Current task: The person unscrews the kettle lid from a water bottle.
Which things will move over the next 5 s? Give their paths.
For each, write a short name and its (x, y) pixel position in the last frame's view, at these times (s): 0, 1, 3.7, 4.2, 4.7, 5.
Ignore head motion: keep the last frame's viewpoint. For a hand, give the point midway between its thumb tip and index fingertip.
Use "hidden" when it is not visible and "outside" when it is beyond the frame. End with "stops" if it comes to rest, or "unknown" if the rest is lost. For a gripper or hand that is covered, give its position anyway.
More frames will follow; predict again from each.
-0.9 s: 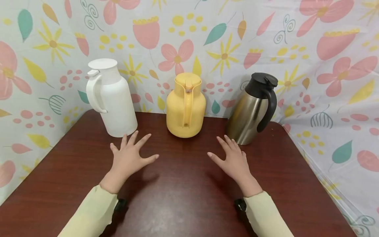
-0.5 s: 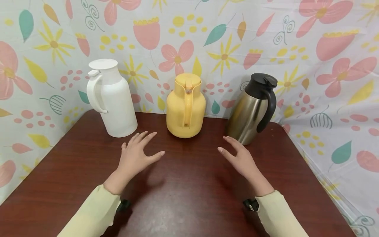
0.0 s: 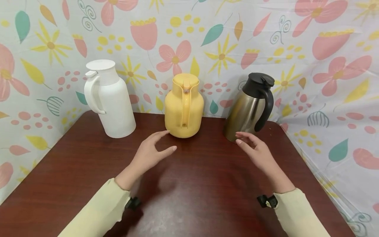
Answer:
left hand: (179, 139) (227, 115) (245, 103) (246, 105) (246, 107) (245, 108)
right hand: (243, 137) (297, 107) unknown

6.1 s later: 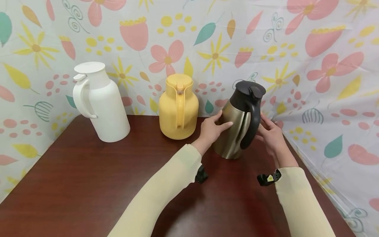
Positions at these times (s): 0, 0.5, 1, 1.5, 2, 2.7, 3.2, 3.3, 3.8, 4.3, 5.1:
steel kettle with black handle: (238, 122) (235, 126) (232, 130) (226, 135) (218, 141) (212, 144) (207, 146) (206, 146) (199, 147) (191, 149) (181, 148)
black kettle lid with lever: (250, 88) (248, 92) (244, 95) (238, 100) (229, 105) (220, 108) (215, 110) (213, 110) (206, 110) (196, 111) (184, 111)
left hand: (232, 116) (229, 119) (226, 123) (220, 129) (211, 134) (202, 138) (197, 140) (196, 140) (188, 142) (181, 143) (170, 143)
right hand: (263, 116) (261, 120) (257, 124) (252, 129) (244, 136) (236, 140) (231, 143) (230, 143) (223, 144) (215, 144) (204, 144)

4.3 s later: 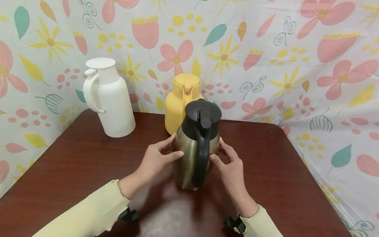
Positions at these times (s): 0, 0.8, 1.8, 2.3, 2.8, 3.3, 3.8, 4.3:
steel kettle with black handle: (196, 149) (186, 148) (181, 147) stops
black kettle lid with lever: (203, 111) (191, 111) (185, 110) stops
left hand: (186, 143) (175, 142) (169, 141) (169, 141) (169, 141) (171, 108) (191, 102) (199, 111)
right hand: (221, 146) (209, 145) (209, 150) (179, 163) (181, 167) stops

